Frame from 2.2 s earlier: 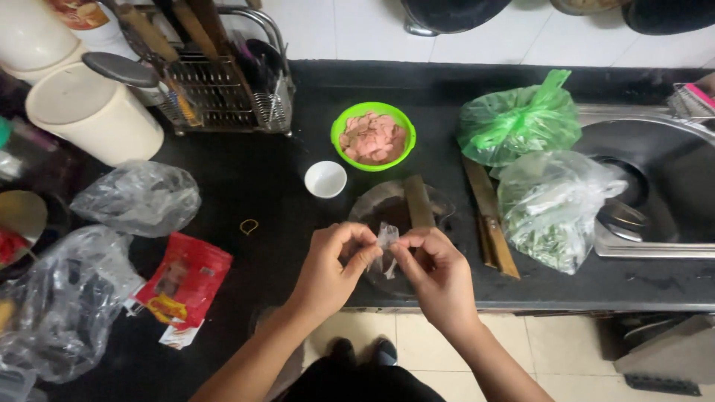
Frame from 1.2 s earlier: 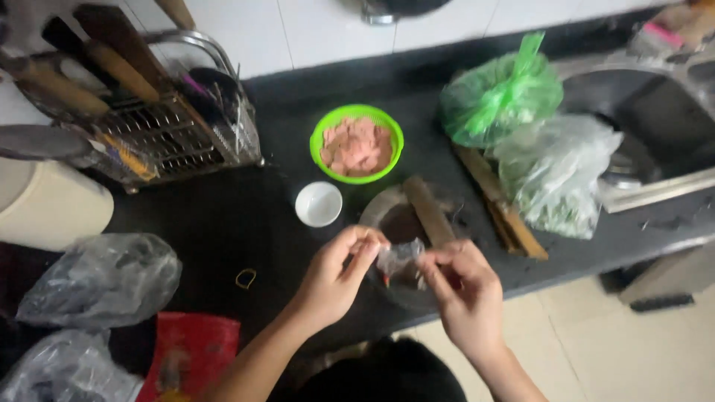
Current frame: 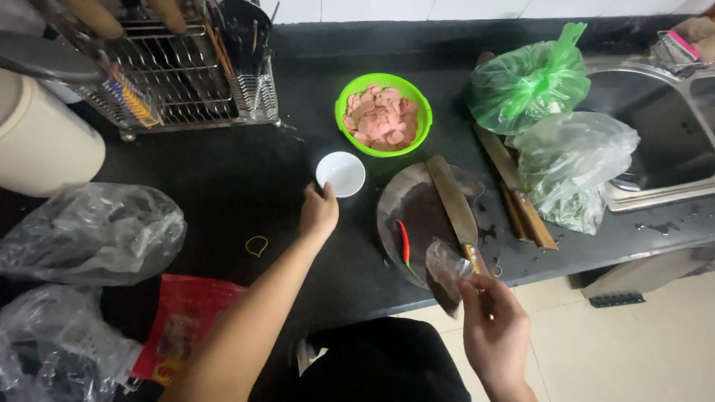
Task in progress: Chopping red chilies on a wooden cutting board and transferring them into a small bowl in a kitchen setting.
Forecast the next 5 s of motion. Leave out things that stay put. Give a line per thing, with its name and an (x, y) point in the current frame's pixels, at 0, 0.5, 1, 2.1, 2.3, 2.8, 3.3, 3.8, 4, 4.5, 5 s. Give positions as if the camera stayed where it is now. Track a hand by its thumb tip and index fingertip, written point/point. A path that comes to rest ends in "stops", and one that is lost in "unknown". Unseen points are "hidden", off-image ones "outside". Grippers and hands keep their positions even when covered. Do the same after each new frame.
small clear plastic sauce pouch: (445, 274) (407, 272) (379, 250) (369, 249) (369, 248) (366, 244) (365, 234) (360, 229) (350, 224) (338, 217) (336, 196)
small white bowl: (341, 174) (343, 206) stops
left hand: (325, 183)/(314, 187) (326, 224)/(317, 224) (382, 288)/(389, 289) (393, 284)/(386, 290) (394, 283)/(387, 287) (395, 276)/(388, 281) (388, 259)/(387, 261) (373, 243)/(369, 248) (362, 242)/(357, 251) (327, 218)/(320, 224) (317, 201)/(310, 209)
right hand: (465, 286)/(464, 288) (424, 280)/(426, 286) (385, 248)/(389, 258) (368, 227)/(370, 231) (364, 225)/(367, 231) (360, 218)/(363, 221) (362, 211)/(363, 216) (366, 208)/(366, 212) (368, 211)/(371, 221) (355, 227)/(355, 235) (341, 225)/(336, 234)

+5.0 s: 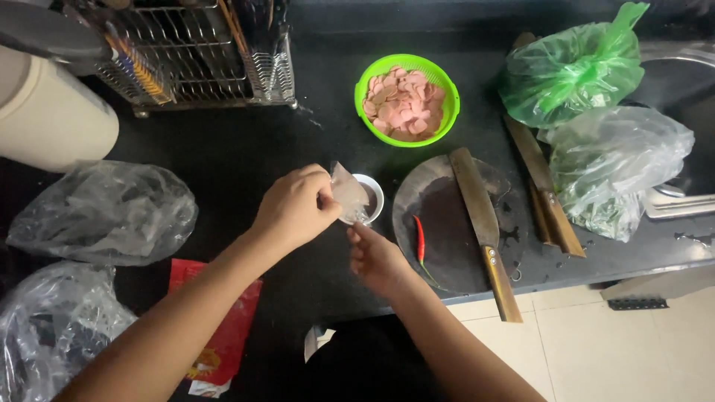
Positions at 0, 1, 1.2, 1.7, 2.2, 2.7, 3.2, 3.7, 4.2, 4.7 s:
small clear plastic sauce pouch: (350, 194) (352, 186) (354, 182) (354, 184) (356, 177) (356, 177) (356, 176) (356, 178) (358, 180) (362, 179)
left hand: (330, 200)/(322, 209) (329, 182)/(318, 186) (337, 178)/(335, 171) (360, 161)/(359, 162) (362, 154)/(357, 153) (358, 153)/(355, 152) (351, 153)/(350, 153) (354, 153)/(349, 152) (357, 156)/(352, 156) (364, 161)/(357, 156)
right hand: (354, 223)/(348, 232) (355, 175)/(360, 169) (355, 173)/(360, 170) (355, 182)/(359, 172) (355, 182)/(364, 176) (358, 189)/(363, 184) (358, 192)/(363, 189) (361, 191)/(367, 189) stops

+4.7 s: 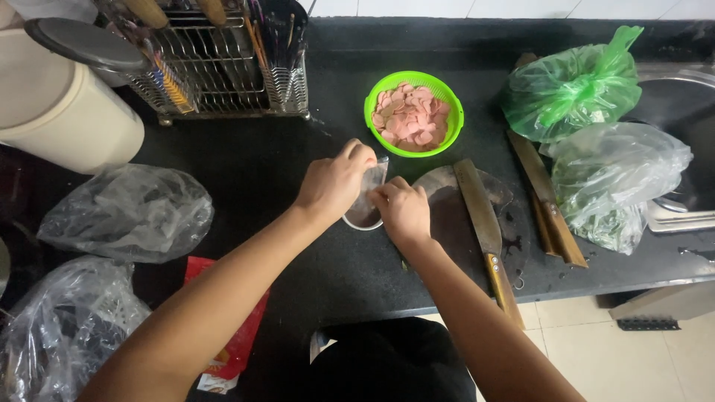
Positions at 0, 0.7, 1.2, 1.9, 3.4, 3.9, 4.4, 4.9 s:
small clear plastic sauce pouch: (370, 184) (369, 188) (365, 180) (365, 173) (342, 176) (338, 185) (385, 190) (609, 264)
left hand: (373, 166)/(367, 162) (381, 163)/(374, 158) (368, 144)/(363, 132) (357, 185)/(350, 170) (351, 186)/(341, 187) (347, 188)/(342, 195) (388, 196)/(386, 198) (609, 271)/(601, 270)
right hand: (369, 195)/(377, 194) (371, 193)/(379, 189) (377, 187)/(380, 184) (377, 183)/(377, 180) (382, 196)/(369, 175) (465, 238)/(455, 216) (493, 249)/(485, 233) (661, 366)/(653, 351)

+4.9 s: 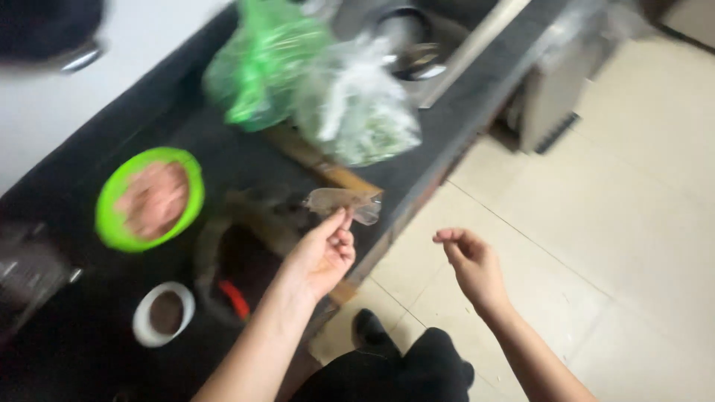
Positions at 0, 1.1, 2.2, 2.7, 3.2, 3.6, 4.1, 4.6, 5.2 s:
small clear plastic sauce pouch: (344, 204) outside outside hidden hidden hidden hidden hidden hidden
broad knife with wooden handle: (285, 242) (285, 242) (285, 242) (285, 242) (285, 242) (285, 242) (285, 242) (280, 244) (250, 287)
left hand: (344, 212)/(346, 213) outside unknown
right hand: (446, 245)/(436, 236) outside outside outside outside outside (339, 337)/(351, 337) (303, 277)/(298, 248) (270, 325)/(267, 298)

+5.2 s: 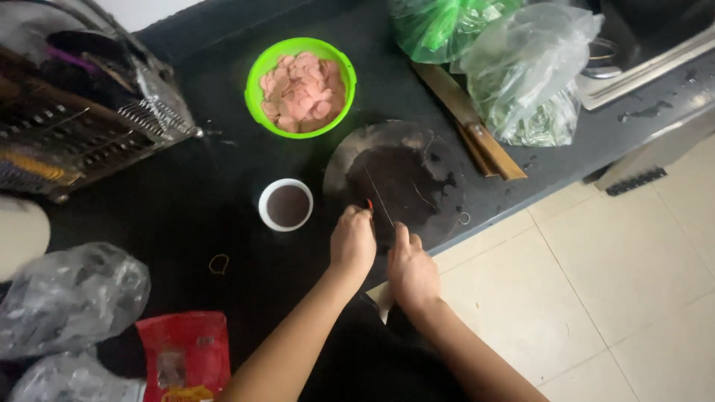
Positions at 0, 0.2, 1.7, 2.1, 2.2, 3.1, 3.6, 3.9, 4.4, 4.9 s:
broad knife with wooden handle: (388, 213) (379, 214) hidden hidden (435, 213) (431, 232) (394, 194) (384, 192) stops
red chili with green stem: (370, 209) hidden (371, 217) (371, 217) (371, 217) (371, 217) (385, 198) (385, 190) hidden hidden
red chili: hidden hidden hidden outside (9, 323) (368, 200) (384, 195) hidden hidden hidden
left hand: (368, 220)/(370, 220) (367, 227)/(370, 223) outside outside (25, 330)/(49, 326) (370, 208)/(362, 198) (375, 203)/(379, 201) (375, 207)/(377, 206) (381, 197)/(378, 197) (379, 204)/(379, 200)

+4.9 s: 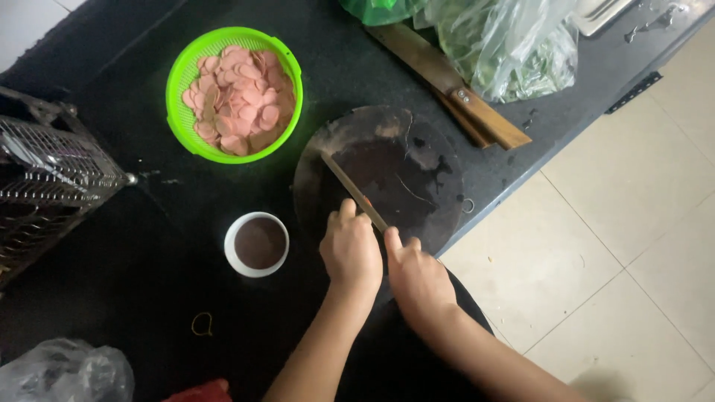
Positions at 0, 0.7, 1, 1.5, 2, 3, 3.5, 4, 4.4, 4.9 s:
left hand: (361, 225)/(360, 218) (366, 229)/(368, 230) (364, 229)/(367, 230) (372, 226)/(367, 233) (377, 224)/(367, 228) (370, 228)/(367, 229) (368, 226)/(365, 229) stops
right hand: (409, 261)/(398, 233) (409, 260)/(396, 231) (410, 259)/(395, 230) (405, 257)/(394, 229) (403, 254)/(391, 226) (402, 256)/(390, 229) (404, 257)/(391, 230) (399, 252)/(387, 225) stops

